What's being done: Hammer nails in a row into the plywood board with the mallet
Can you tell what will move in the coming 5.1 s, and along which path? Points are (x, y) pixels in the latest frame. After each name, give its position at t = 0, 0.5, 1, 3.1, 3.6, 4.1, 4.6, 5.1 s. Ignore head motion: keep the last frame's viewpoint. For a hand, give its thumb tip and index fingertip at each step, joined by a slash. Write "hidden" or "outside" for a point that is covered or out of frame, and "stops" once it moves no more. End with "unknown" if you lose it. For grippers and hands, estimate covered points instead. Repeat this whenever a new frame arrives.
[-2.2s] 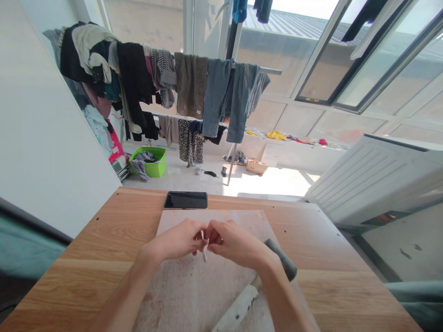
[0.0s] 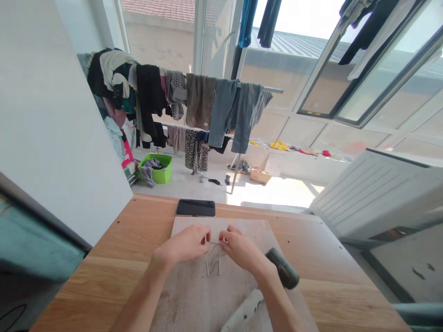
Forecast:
rubber mallet with white handle: (259, 293) (259, 293) (259, 293) (259, 293) (259, 293) (259, 293) (241, 331) outside
plywood board: (219, 280) (219, 280) (219, 280) hidden hidden (226, 299) stops
bunch of steel nails: (213, 264) (204, 261) (199, 283) stops
steel nail: (215, 243) (205, 249) (195, 257) (195, 257) (195, 257) (193, 270) (203, 276) (214, 282)
left hand: (203, 245)/(208, 245) (196, 269)/(204, 259) outside/(172, 312) unknown
right hand: (221, 240)/(218, 245) (212, 256)/(201, 258) (260, 292)/(259, 280) unknown

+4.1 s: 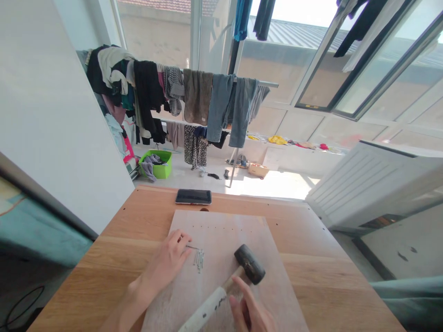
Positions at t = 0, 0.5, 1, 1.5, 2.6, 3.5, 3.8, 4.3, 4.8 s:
rubber mallet with white handle: (230, 283) (227, 284) (246, 278) (270, 266) (271, 265) (278, 249) (279, 233) (285, 240) (275, 250)
steel nail: (192, 246) (200, 250) (209, 254) (254, 224) (251, 228) (250, 228) (249, 227) (250, 227) (252, 229)
left hand: (188, 247)/(193, 246) (187, 259)/(189, 266) (211, 256)/(215, 259) (255, 227)/(258, 223) (252, 231)/(256, 227) (251, 231)/(254, 226) (251, 232)/(253, 224) (250, 232)/(253, 221) (255, 235)/(254, 220)
right hand: (233, 300)/(231, 281) (225, 294)/(222, 281) (252, 294)/(250, 296) (270, 268)/(279, 259) (271, 265)/(268, 268) (270, 238)/(271, 246) (271, 224)/(270, 231) (274, 232)/(270, 237) (270, 244)/(268, 250)

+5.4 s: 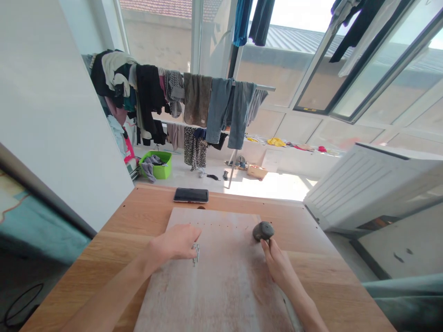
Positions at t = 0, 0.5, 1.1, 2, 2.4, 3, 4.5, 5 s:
rubber mallet with white handle: (269, 248) (270, 249) (270, 249) (270, 249) (264, 244) (254, 236) (266, 260) (266, 260)
bunch of steel nails: (196, 254) (212, 258) (235, 264) stops
steel nail: hidden hidden (237, 248) (234, 224) (234, 225) (233, 225) (237, 226) (237, 226)
left hand: (190, 249)/(193, 247) (227, 264)/(234, 267) (233, 253)/(243, 257) (238, 226)/(240, 227) (237, 227)/(239, 228) (236, 226)/(239, 228) (219, 230)/(224, 231) (227, 226)/(231, 228)

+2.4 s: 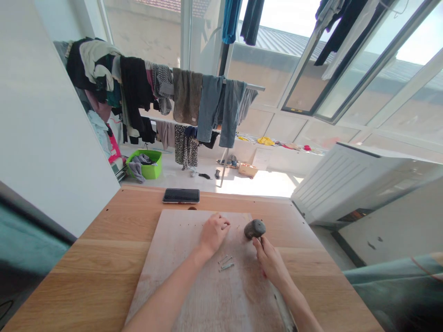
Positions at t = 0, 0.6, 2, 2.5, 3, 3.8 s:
rubber mallet with white handle: (255, 242) (245, 236) (257, 258) (257, 258) (246, 241) (250, 261)
left hand: (229, 226)/(231, 228) (227, 226)/(230, 228) (210, 231)/(215, 232) (219, 226)/(223, 228) (219, 226)/(221, 228) (226, 238)/(224, 234)

